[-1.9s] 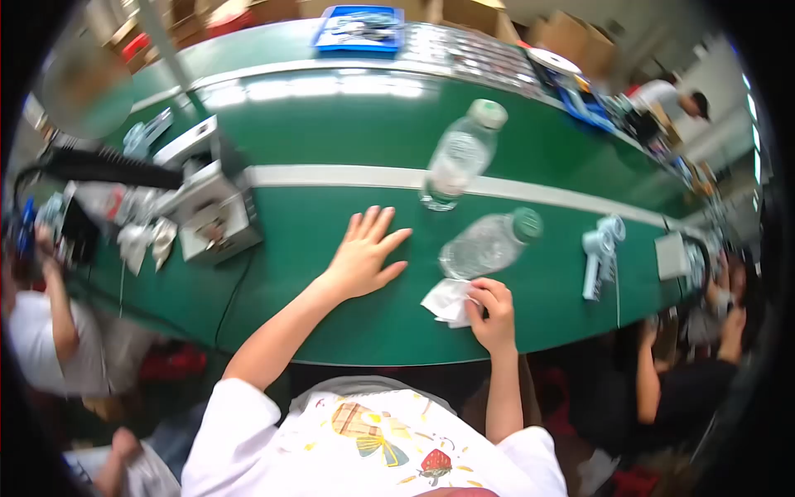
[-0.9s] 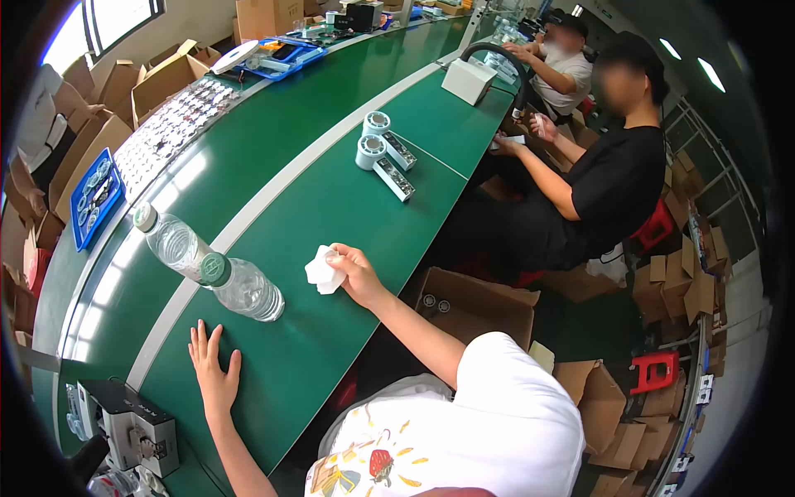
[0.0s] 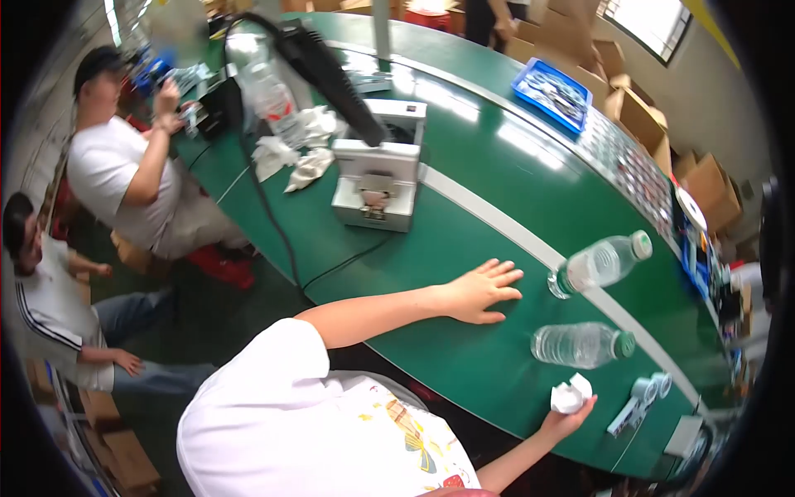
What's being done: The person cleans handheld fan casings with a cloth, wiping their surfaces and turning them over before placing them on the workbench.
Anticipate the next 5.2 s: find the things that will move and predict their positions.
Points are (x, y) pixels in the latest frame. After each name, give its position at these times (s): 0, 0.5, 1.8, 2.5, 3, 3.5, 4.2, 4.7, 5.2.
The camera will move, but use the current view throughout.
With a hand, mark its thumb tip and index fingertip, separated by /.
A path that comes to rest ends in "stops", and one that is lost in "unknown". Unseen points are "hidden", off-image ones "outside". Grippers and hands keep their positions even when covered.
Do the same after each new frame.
white cleaning cloth: (570, 395) (578, 389) (564, 390) (560, 387) (553, 384) (554, 384) (555, 382) (552, 383) (495, 356)
light blue handheld fan casing: hidden hidden (415, 101) (415, 101) (415, 101) (428, 106) (537, 231) (475, 315) (451, 337)
light blue handheld fan casing: hidden hidden (405, 88) (405, 88) (405, 88) (422, 95) (529, 200) (488, 287) (488, 287)
left hand: (497, 316)/(515, 294) (497, 317)/(513, 296) (501, 306)/(514, 287) (503, 302)/(514, 284) (487, 143)/(476, 116) (441, 116)/(433, 103) (528, 232)/(534, 220) (459, 320)/(460, 285) (433, 350)/(430, 306)
right hand: (592, 400)/(586, 387) (593, 399)/(596, 385) (587, 395)/(581, 384) (582, 391)/(577, 385) (569, 384)/(557, 397) (568, 381)/(556, 397) (565, 383)/(554, 395) (566, 383)/(554, 394) (491, 373)/(495, 366)

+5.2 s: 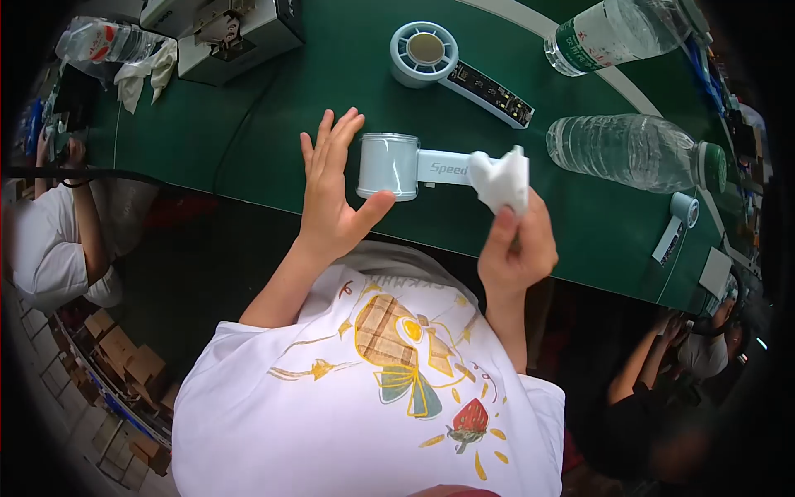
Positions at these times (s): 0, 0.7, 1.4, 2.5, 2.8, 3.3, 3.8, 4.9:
white cleaning cloth: (502, 180) (522, 175) (421, 239) (421, 232) (524, 209) (530, 173) (507, 197) (589, 232)
light blue handheld fan casing: (420, 168) (425, 173) (426, 163) (426, 163) (441, 171) (471, 169) (472, 199) (480, 205)
left hand: (402, 196)/(371, 130) (410, 209)/(382, 134) (209, 256)/(204, 252) (236, 273)/(242, 261) (363, 194)/(346, 122) (451, 198)/(446, 137) (441, 227)/(459, 165) (444, 234)/(451, 177)
right hand: (504, 211)/(507, 196) (529, 209)/(522, 187) (428, 234)/(443, 248) (432, 228)/(433, 238) (525, 220)/(522, 239) (520, 199)/(526, 201) (499, 220)/(506, 218) (573, 251)/(565, 249)

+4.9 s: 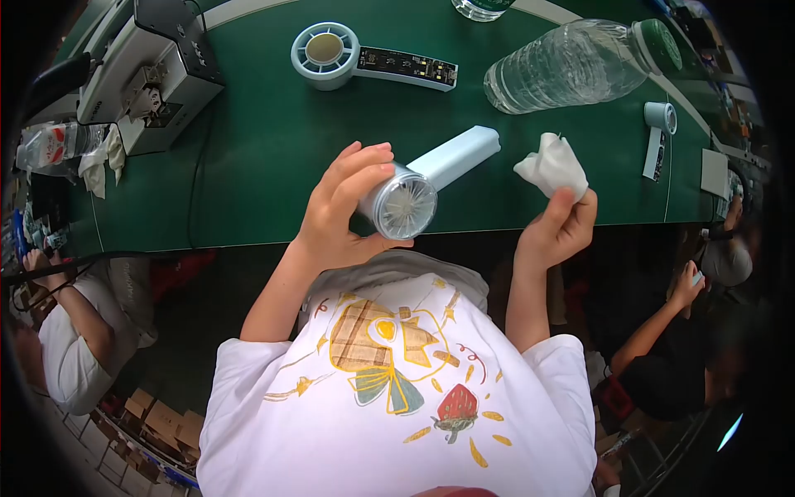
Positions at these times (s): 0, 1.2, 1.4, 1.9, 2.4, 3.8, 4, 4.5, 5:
white cleaning cloth: (553, 166) (517, 185) (508, 252) (591, 240) (576, 165) (420, 174) (439, 186) (527, 167) (526, 177)
light blue handheld fan casing: (426, 178) (452, 245) (429, 219) (590, 177) (649, 124) stops
light blue handheld fan casing: (364, 62) (364, 62) (364, 62) (364, 62) (386, 138) (413, 201) (415, 209) (424, 212) (421, 226)
left hand: (400, 218)/(385, 160) (413, 275)/(402, 251) (387, 258)/(378, 178) (387, 124)/(353, 40) (377, 193)/(358, 156) (387, 218)/(399, 203) (398, 224)/(412, 229) (401, 230)/(412, 241) (397, 250)/(399, 272)
right hand: (541, 192)/(533, 193) (568, 195)/(522, 185) (552, 185)/(514, 189) (624, 231)/(605, 215) (596, 161)/(580, 153) (427, 216)/(414, 179) (467, 199)/(455, 167) (553, 169)/(531, 157) (533, 174)/(515, 159)

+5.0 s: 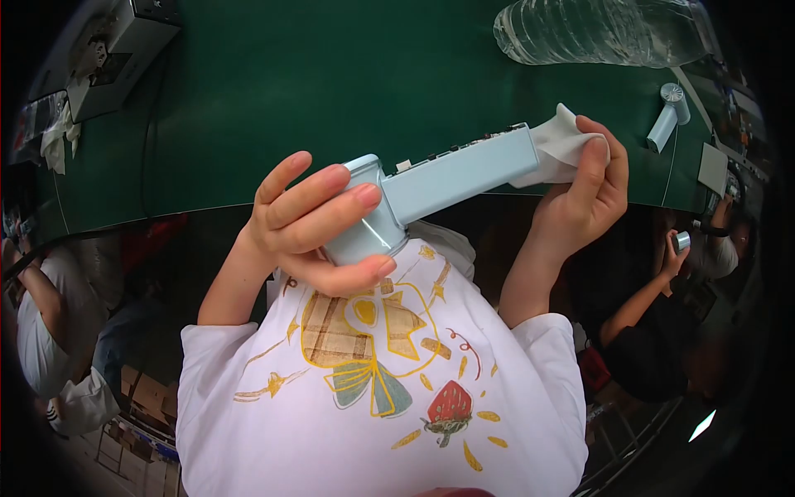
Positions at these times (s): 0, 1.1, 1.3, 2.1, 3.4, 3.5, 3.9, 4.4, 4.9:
white cleaning cloth: (558, 149) (588, 113) (588, 113) (588, 113) (588, 113) (588, 113) (410, 116) (402, 93) (434, 133)
light blue handheld fan casing: (416, 194) (415, 161) (421, 169) (410, 172) (367, 152) (367, 154) (351, 166) (363, 167) (350, 167)
clear plastic bottle with dark green cap: (600, 30) (638, 145) (505, 217) (519, 201) (553, 17) (547, 29) stops
left hand: (387, 224)/(392, 257) (385, 184)/(404, 201) (395, 188)/(416, 209) (391, 188)/(412, 210) (343, 170)/(346, 179) (340, 170)/(343, 180) (328, 180)/(332, 194) (339, 184)/(343, 197) (328, 182)/(330, 195)
right hand: (566, 147)/(545, 125) (672, 198)/(620, 105) (521, 256)/(537, 189) (502, 251)/(530, 198) (554, 20)/(602, 6) (557, 64)/(617, 50) (437, 164)/(430, 131) (383, 159)/(370, 128) (465, 164)/(445, 147)

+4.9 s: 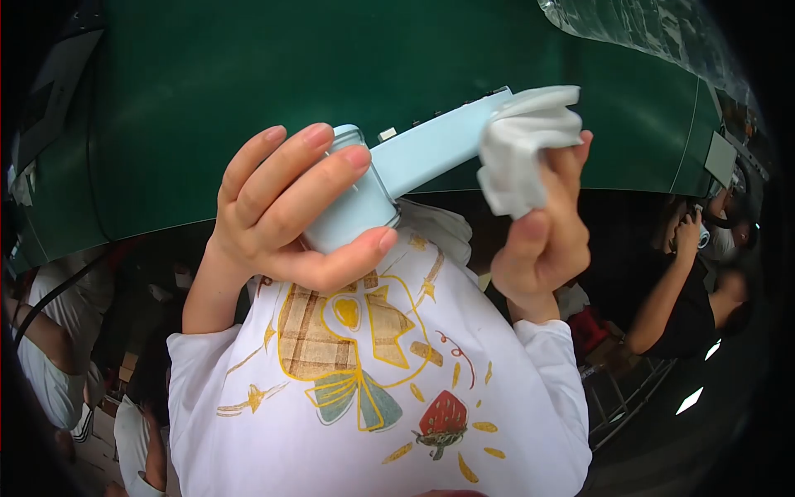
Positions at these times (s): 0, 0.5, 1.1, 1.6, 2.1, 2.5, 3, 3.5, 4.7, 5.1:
white cleaning cloth: (528, 143) (484, 102) (592, 118) (521, 83) (520, 76) (573, 120) (455, 102) (533, 70) stops
light blue handheld fan casing: (395, 168) (444, 168) (482, 156) (499, 163) (487, 160) (478, 157) (467, 160) (463, 178) (645, 259) (703, 321)
left hand: (370, 193)/(390, 230) (385, 196)/(414, 240) (408, 198)/(433, 235) (408, 195)/(436, 237) unknown
right hand: (561, 190)/(535, 161) (469, 189)/(453, 154) (636, 159)/(620, 131) (529, 158)/(524, 133) (517, 163)/(508, 139) (637, 162)/(628, 131) (532, 191)/(514, 181) (646, 127)/(644, 86) (612, 165)/(556, 157) (609, 174)/(548, 185)

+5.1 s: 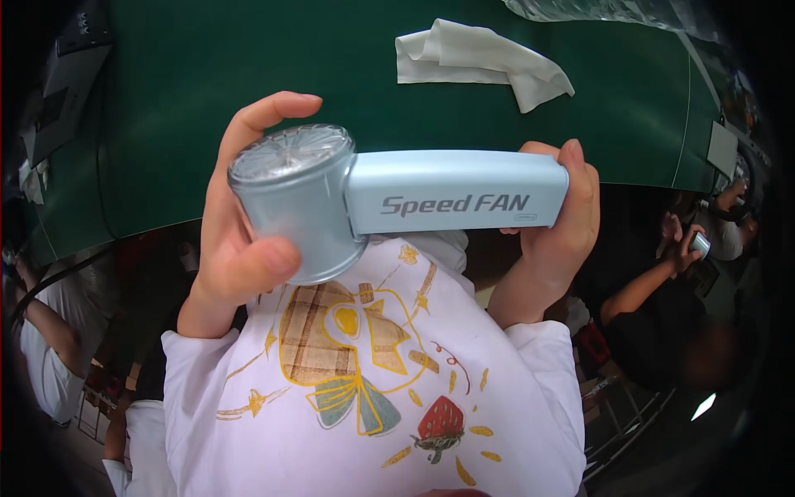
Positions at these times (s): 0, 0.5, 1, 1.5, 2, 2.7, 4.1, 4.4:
white cleaning cloth: (484, 61) (484, 61) (484, 61) (369, 80) outside (421, 20) (352, 44) (324, 40)
light blue handheld fan casing: (379, 196) (700, 128) (715, 99) (724, 103) stops
left hand: (307, 264)/(316, 112) (330, 65)/outside outside (343, 33)/outside (293, 6)/outside (309, 26)/(313, 4) (268, 11)/(261, 2) (257, 2)/(252, 2)
right hand: (565, 152)/(500, 172) (693, 168)/(687, 152) (677, 115)/(695, 113) (453, 92)/(436, 64) (417, 42)/outside (513, 34)/(503, 6) unknown

